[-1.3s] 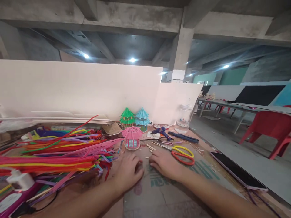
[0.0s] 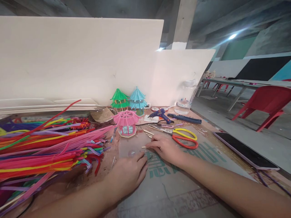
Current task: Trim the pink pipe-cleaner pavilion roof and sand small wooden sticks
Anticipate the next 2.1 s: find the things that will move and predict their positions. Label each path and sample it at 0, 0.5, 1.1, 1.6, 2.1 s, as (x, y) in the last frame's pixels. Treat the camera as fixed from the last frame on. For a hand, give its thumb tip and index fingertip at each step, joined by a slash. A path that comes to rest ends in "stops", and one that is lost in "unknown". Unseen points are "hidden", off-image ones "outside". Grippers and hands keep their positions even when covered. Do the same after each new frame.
left hand: (143, 166)/(146, 162) (140, 167)/(145, 164) (147, 173)/(150, 164) (146, 173)/(151, 162) (147, 175)/(153, 161)

